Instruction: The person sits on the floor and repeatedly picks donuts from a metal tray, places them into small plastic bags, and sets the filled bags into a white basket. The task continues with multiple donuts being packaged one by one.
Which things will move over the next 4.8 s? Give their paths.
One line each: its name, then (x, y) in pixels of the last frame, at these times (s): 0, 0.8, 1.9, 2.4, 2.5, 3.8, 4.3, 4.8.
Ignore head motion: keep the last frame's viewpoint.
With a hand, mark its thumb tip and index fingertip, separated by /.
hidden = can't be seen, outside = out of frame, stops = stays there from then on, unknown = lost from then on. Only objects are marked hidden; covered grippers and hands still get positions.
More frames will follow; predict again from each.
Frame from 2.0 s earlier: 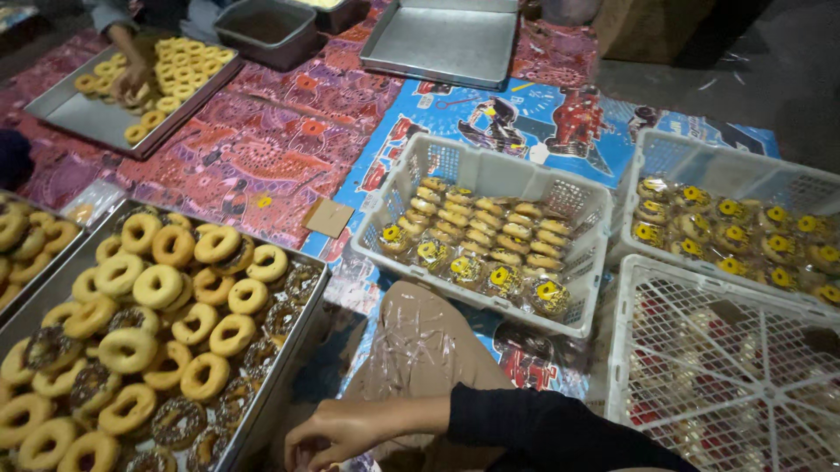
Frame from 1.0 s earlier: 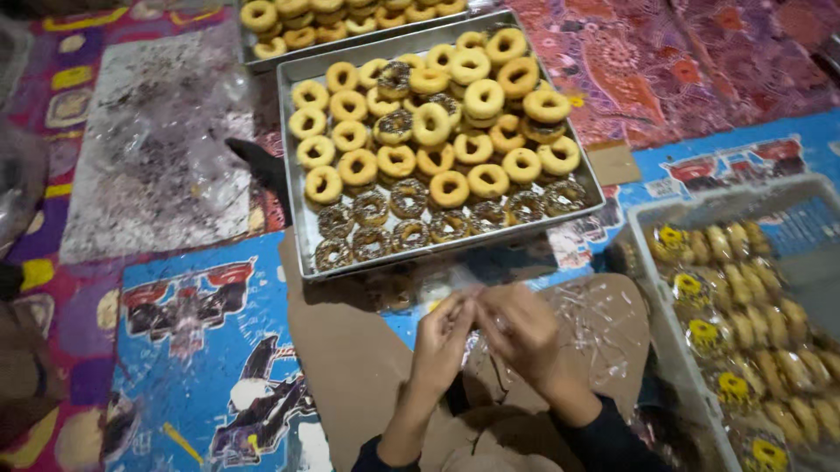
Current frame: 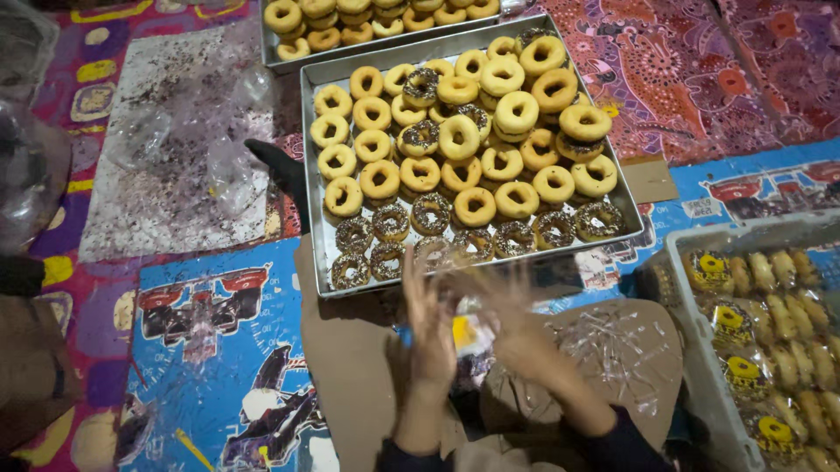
chocolate sprinkle donut: (475, 206) (474, 299) (498, 378) (443, 404) (386, 422) (411, 311) stops
chocolate sprinkle donut: (517, 199) (517, 199) (517, 199) (517, 199) (517, 199) (517, 199) (517, 199) (525, 232)
clear plastic bag with yellow logo: (440, 269) (421, 270) (495, 373) (443, 401) (386, 420) (411, 311) stops
clear plastic bag with yellow logo: (466, 330) (466, 330) (466, 330) (466, 330) (466, 330) (455, 323) (471, 300) (391, 275)
left hand: (442, 302)/(414, 273) (399, 265)/(417, 249) (464, 364)/(457, 354) (412, 404)/(414, 395) (375, 369)/(378, 363) (438, 316)/(421, 305) (445, 296)/(430, 276) (367, 263)/(381, 258)
right hand: (450, 322)/(442, 285) (474, 321)/(515, 257) (509, 361)/(496, 328) (565, 302)/(563, 293) (554, 345)/(548, 325) (453, 320)/(450, 314) (473, 335)/(469, 301) (501, 248)/(522, 200)

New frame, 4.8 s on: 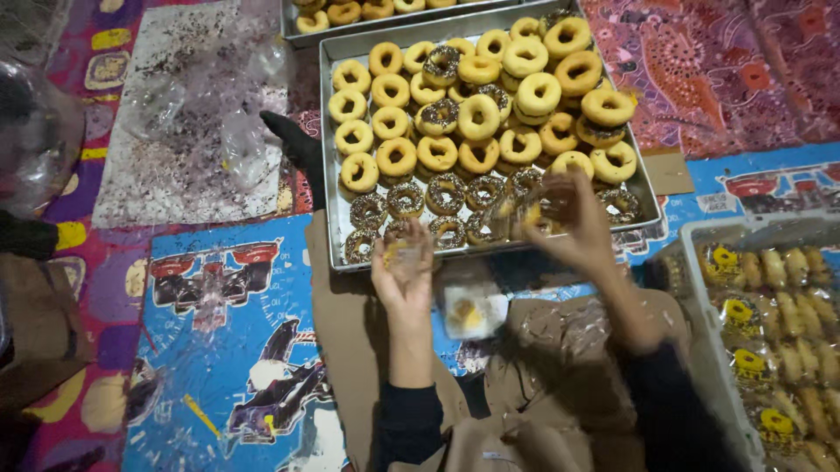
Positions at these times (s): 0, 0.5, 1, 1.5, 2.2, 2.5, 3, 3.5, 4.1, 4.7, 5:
chocolate sprinkle donut: (542, 214) (445, 289) (489, 341) (403, 357) (409, 290) (401, 285) stops
chocolate sprinkle donut: (570, 167) (570, 167) (570, 167) (570, 167) (570, 167) (570, 167) (560, 170) (471, 275) (490, 373) (453, 366) (390, 367)
clear plastic bag with yellow logo: (404, 253) (445, 296) (493, 359) (403, 354) (409, 290) (403, 285) stops
clear plastic bag with yellow logo: (467, 312) (467, 312) (467, 312) (467, 312) (455, 315) (463, 296) (403, 252) (443, 269) (494, 387) (457, 368) (391, 358)
left hand: (379, 241)/(393, 236) (431, 283)/(396, 261) (481, 367)/(471, 362) (384, 304)/(385, 307) (403, 289)/(392, 290) (485, 305)/(485, 304) (371, 247)/(381, 243) (414, 257)/(419, 240) (466, 325)/(461, 317) (414, 361)/(412, 354) (364, 325)/(366, 327)
right hand: (516, 230)/(541, 182) (464, 312)/(485, 257) (496, 373)/(489, 354) (457, 332)/(452, 304) (459, 294)/(457, 281) (490, 318)/(484, 310) (529, 180)/(555, 149) (483, 296)/(529, 247) (497, 329)/(478, 285) (546, 309)/(538, 287) (437, 348)/(431, 321)

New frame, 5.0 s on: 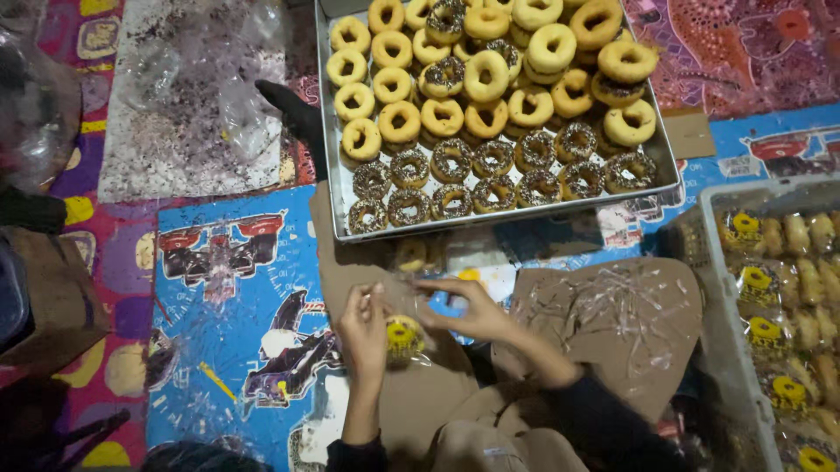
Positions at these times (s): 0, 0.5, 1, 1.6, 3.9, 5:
chocolate sprinkle donut: (409, 254) (409, 254) (409, 254) (409, 254) (459, 270) hidden
chocolate sprinkle donut: (400, 337) (375, 355) (370, 299) (464, 296) hidden hidden
clear plastic bag with yellow logo: (412, 254) (412, 254) (412, 254) (412, 254) (459, 270) hidden
clear plastic bag with yellow logo: (400, 330) (367, 351) (359, 299) (454, 289) hidden hidden
left hand: (374, 294)/(376, 296) (347, 323)/(341, 322) (346, 314)/(345, 317) (407, 283)/(401, 279) (461, 289)/(464, 251) (391, 305)/(402, 293)
right hand: (448, 318)/(443, 291) (468, 319)/(469, 294) (398, 303)/(400, 311) (459, 314)/(459, 294) (749, 325)/(766, 306) (767, 284)/(832, 252)

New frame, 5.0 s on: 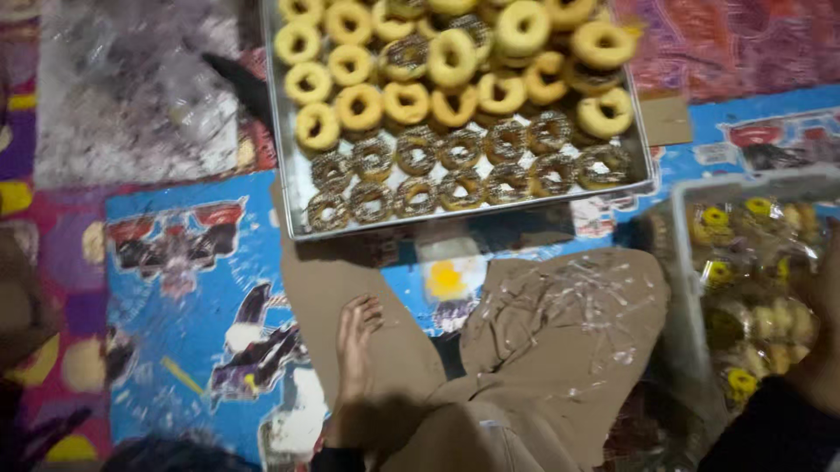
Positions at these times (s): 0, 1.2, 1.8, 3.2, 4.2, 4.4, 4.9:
chocolate sprinkle donut: (601, 45) (607, 41) (459, 266) (366, 365) (385, 253) stops
clear plastic bag with yellow logo: (448, 275) (384, 235) (390, 225) (367, 358) (385, 253) stops
clear plastic bag with yellow logo: hidden (442, 287) (442, 287) (442, 287) (447, 247) (489, 244) (351, 245)
left hand: (361, 307)/(373, 293) (358, 225)/(369, 220) (366, 224)/(383, 204) (346, 286)/(352, 286) (441, 253)/(439, 250) (502, 303)/(498, 283) (322, 244)/(333, 233)
right hand: (742, 273)/(809, 243) (544, 96)/(564, 61) (459, 285)/(508, 202) (503, 295)/(499, 268) (447, 275)/(443, 265) (477, 298)/(478, 270) (590, 69)/(643, 16)

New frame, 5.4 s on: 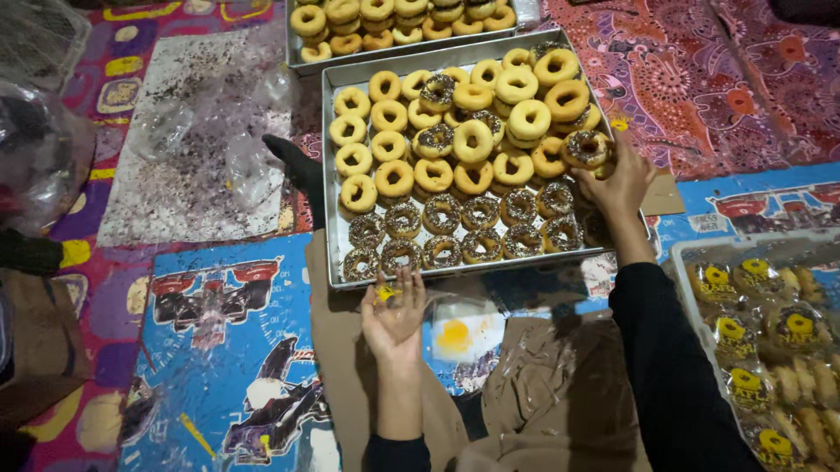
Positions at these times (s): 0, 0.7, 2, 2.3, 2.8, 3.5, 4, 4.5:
chocolate sprinkle donut: (408, 306) (408, 306) (408, 306) (408, 306) (408, 306) (408, 306) (408, 308) (420, 325)
chocolate sprinkle donut: (587, 149) (435, 294) (467, 358) (390, 414) (382, 376) (370, 371) (408, 322) (419, 337)
clear plastic bag with yellow logo: (408, 306) (408, 306) (408, 306) (408, 306) (408, 306) (408, 306) (408, 308) (420, 325)
clear plastic bag with yellow logo: (388, 291) (406, 289) (470, 364) (393, 410) (382, 377) (370, 373) (408, 321) (424, 335)
left hand: (370, 286)/(379, 276) (375, 283)/(388, 257) (457, 382)/(449, 376) (378, 388)/(377, 390) (354, 376)/(353, 374) (344, 367)/(340, 376) (398, 310)/(387, 296) (415, 319)/(399, 304)
right hand: (572, 170)/(615, 126) (444, 321)/(473, 254) (470, 397)/(460, 391) (520, 346)/(508, 324) (390, 387)/(397, 378) (391, 371)/(394, 379) (406, 315)/(423, 303) (408, 331)/(426, 313)

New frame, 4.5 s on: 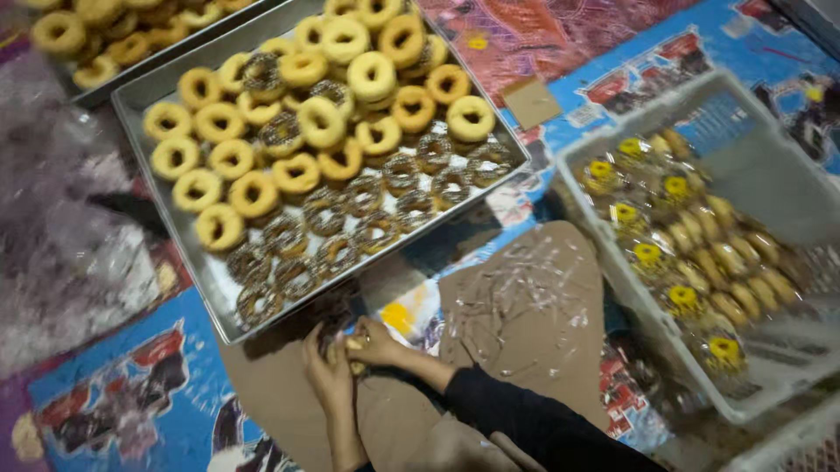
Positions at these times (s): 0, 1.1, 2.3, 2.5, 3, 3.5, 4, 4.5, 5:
chocolate sprinkle donut: (352, 354) (690, 233) hidden hidden hidden hidden hidden hidden hidden
chocolate sprinkle donut: (470, 118) (470, 118) (470, 118) (470, 118) (447, 204) (338, 346) (372, 403) (324, 421) (329, 353)
clear plastic bag with yellow logo: (352, 354) (690, 233) hidden hidden hidden hidden hidden hidden hidden
clear plastic bag with yellow logo: (399, 313) (403, 314) (429, 269) (369, 304) (306, 297) (334, 343) (373, 406) (324, 416) (330, 355)
left hand: (340, 337)/(318, 329) (405, 332)/(413, 318) (435, 323)/(398, 303) (324, 303)/(334, 292) (268, 309)/(287, 282) (334, 338)/(289, 325) (374, 427)/(361, 427) (288, 377)/(292, 378) (317, 357)/(312, 358)
right hand: (338, 353)/(351, 325) (669, 252)/(702, 187) (438, 321)/(422, 284) (405, 340)/(381, 310) (430, 238)/(452, 181) (362, 351)/(352, 301) (403, 422)/(391, 411) (378, 367)/(366, 335) (395, 316)/(389, 297)

